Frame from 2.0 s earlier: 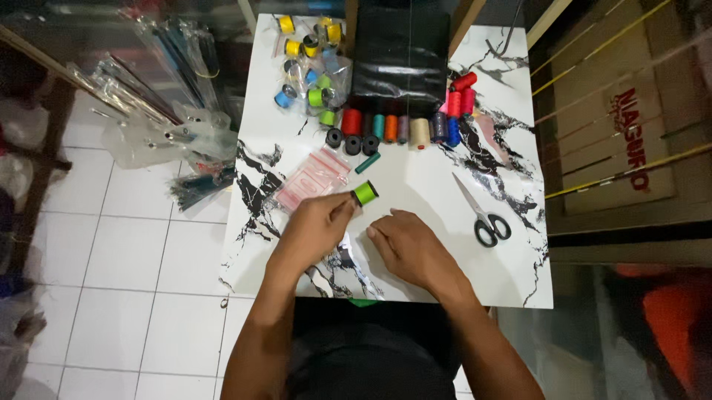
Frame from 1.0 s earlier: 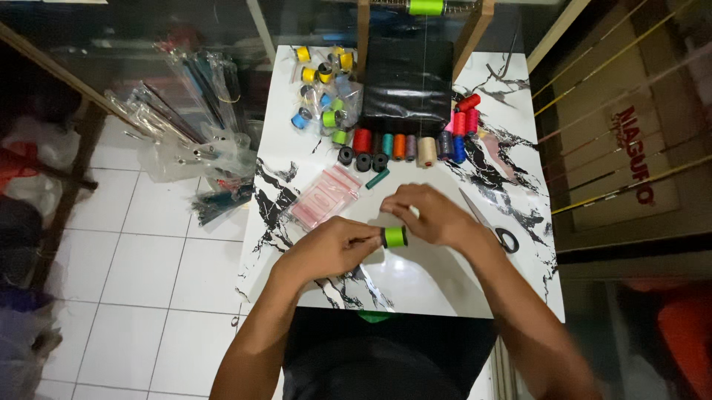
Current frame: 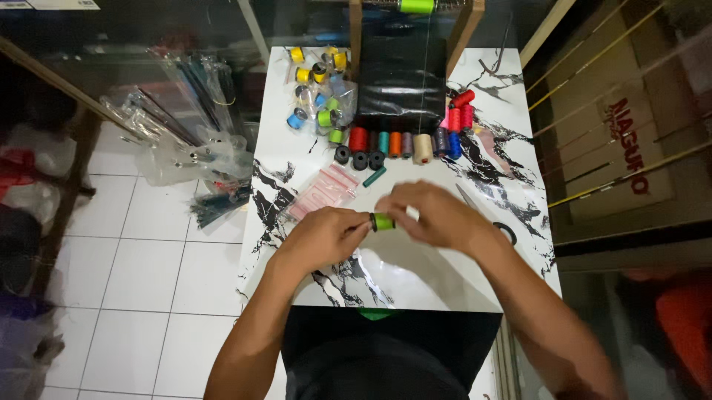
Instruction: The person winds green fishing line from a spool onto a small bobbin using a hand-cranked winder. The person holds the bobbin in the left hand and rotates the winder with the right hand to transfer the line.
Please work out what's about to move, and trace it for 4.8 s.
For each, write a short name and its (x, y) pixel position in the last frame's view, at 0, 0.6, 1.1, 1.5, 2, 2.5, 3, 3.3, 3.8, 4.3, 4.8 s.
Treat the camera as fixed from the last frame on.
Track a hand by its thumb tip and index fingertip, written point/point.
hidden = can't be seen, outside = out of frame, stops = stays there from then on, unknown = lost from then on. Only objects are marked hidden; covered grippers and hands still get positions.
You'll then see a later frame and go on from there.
small black bobbin of green line: (383, 222) (377, 225) (367, 214) (366, 209) (373, 217) (383, 232) (373, 220) (380, 219) (368, 209) (363, 206) (373, 219)
left hand: (365, 226)/(376, 220) (361, 231)/(367, 231) (351, 222)/(353, 217) (350, 220)/(357, 214) (357, 226)/(364, 219) (363, 238)/(373, 229) (357, 228)/(365, 221) (362, 232)/(372, 220) (354, 219)/(361, 218) (345, 215)/(358, 209) (356, 230)/(366, 220)
right hand: (388, 214)/(380, 218) (384, 219)/(378, 223) (382, 228)/(378, 232) (375, 239)/(367, 243) (387, 224)/(385, 228) (389, 202)/(381, 205) (386, 217)/(381, 225) (392, 212)/(381, 212) (387, 225)/(382, 229) (377, 236)/(371, 239) (387, 220)/(384, 224)

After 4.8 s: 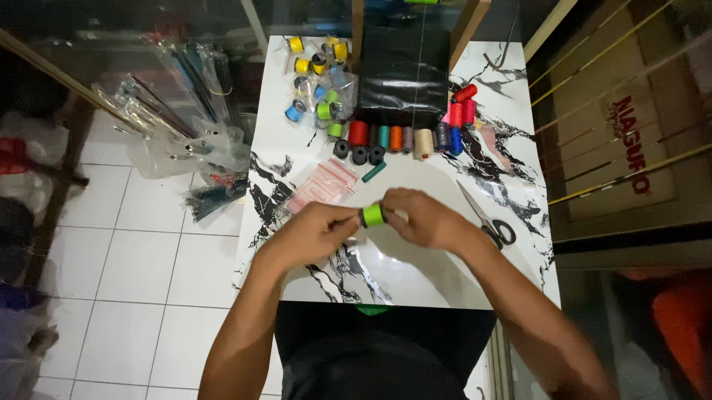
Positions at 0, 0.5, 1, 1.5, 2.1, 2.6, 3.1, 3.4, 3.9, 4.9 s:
small black bobbin of green line: (373, 216) (375, 221) (359, 194) (358, 193) (358, 201) (381, 230) (381, 234) (358, 204) (349, 197) (372, 232)
left hand: (355, 226)/(365, 216) (355, 229)/(369, 220) (345, 204)/(350, 199) (342, 206)/(350, 215) (343, 212)/(351, 205) (360, 238)/(373, 229) (360, 240)/(371, 232) (341, 214)/(348, 205) (330, 207)/(341, 198) (351, 241)/(360, 232)
right hand: (387, 217)/(383, 221) (385, 200)/(379, 207) (375, 232)/(380, 237) (375, 225)/(364, 218) (371, 231)/(365, 231) (383, 210)/(370, 209) (374, 201)/(369, 204) (366, 250)/(362, 250) (369, 230)/(360, 233) (370, 209)/(363, 215)

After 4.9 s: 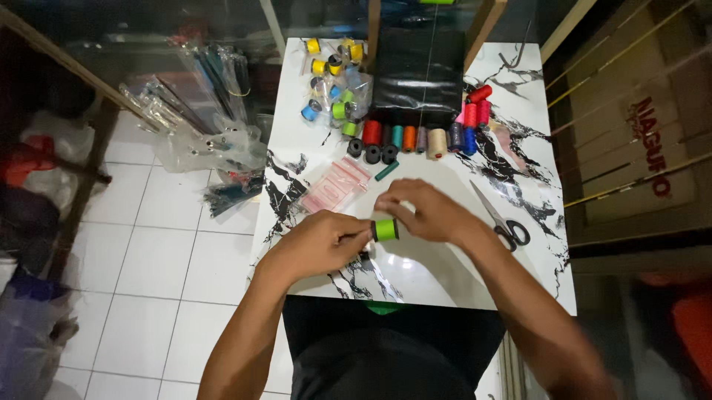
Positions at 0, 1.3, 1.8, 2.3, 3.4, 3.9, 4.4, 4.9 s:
small black bobbin of green line: (385, 229) (377, 207) (398, 244) (396, 240) (394, 236) (390, 225) (389, 225) (405, 242)
left hand: (364, 237)/(373, 229) (358, 217)/(368, 212) (376, 252)/(388, 252) (373, 245)/(385, 239) (374, 238)/(380, 233) (373, 235)/(383, 234) (372, 234)/(384, 235) (387, 247)/(394, 255)
right hand: (383, 206)/(376, 212) (386, 220)/(392, 235) (391, 221)/(389, 230) (399, 201)/(404, 212) (404, 228)/(405, 237) (400, 238)/(405, 249) (401, 227)/(391, 236) (402, 208)/(396, 212)

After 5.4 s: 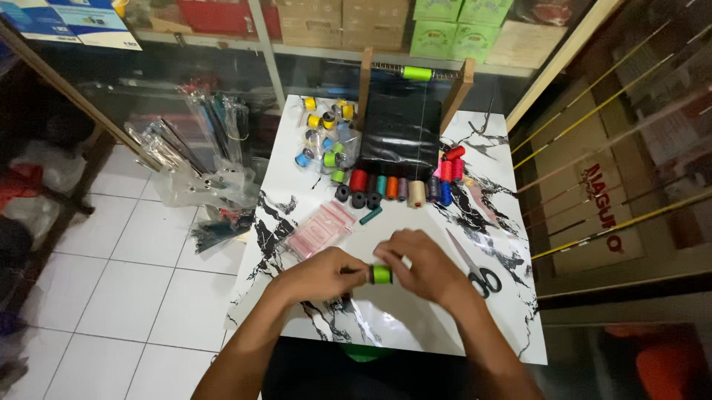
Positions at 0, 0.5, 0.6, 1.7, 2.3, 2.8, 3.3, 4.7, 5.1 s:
small black bobbin of green line: (380, 274) (379, 271) (385, 276) (376, 271) (375, 270) (369, 271) (372, 277) (362, 244) (378, 269)
left hand: (364, 276)/(368, 287) (360, 274)/(366, 282) (366, 273)/(376, 281) (356, 276)/(365, 279) (352, 273)/(365, 268) (352, 277)/(360, 274) (350, 279)/(358, 275) (346, 251)/(351, 247) (360, 274)/(371, 267)
right hand: (381, 255)/(370, 255) (381, 261)/(375, 265) (386, 247)/(374, 250) (373, 241)/(365, 241) (372, 244)/(361, 243) (374, 244)/(365, 244) (378, 243)/(372, 248) (371, 275)/(367, 278) (374, 235)/(366, 236)

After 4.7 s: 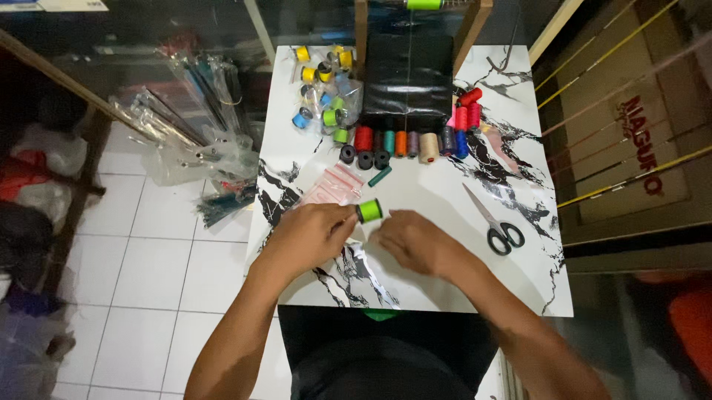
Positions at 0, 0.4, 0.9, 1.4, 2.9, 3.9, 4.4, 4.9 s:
small black bobbin of green line: (369, 211) (389, 237) (391, 252) (388, 243) (383, 232) (370, 214) (373, 218) (390, 246)
left hand: (353, 220)/(358, 215) (370, 244)/(381, 234) (368, 262)/(376, 264) (367, 256)/(381, 246) (366, 244)/(382, 235) (357, 227)/(365, 227) (358, 230)/(367, 220) (370, 253)/(384, 247)
right hand: (382, 241)/(379, 244) (382, 199)/(373, 201) (393, 211)/(379, 208) (397, 221)/(389, 223) (396, 233)/(391, 233) (393, 239)/(388, 235) (392, 235)/(391, 230) (399, 224)/(391, 222)

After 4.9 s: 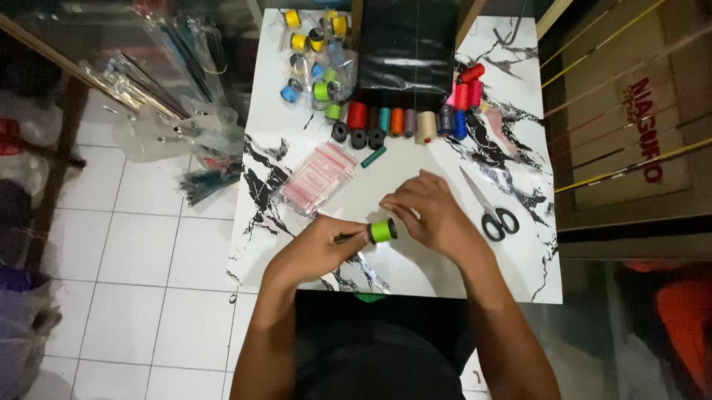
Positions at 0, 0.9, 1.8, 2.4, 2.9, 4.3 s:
small black bobbin of green line: (382, 231) (362, 204) (387, 247) (389, 220) (391, 215) (368, 171)
left hand: (361, 238)/(375, 232) (346, 216)/(356, 210) (366, 249)/(380, 251) (369, 226)/(350, 243) (369, 224)/(356, 239) (348, 180)/(353, 175)
right hand: (392, 209)/(383, 206) (380, 232)/(377, 236) (387, 191)/(387, 194) (391, 185)/(387, 189) (385, 188)/(382, 190) (372, 209)/(367, 210)

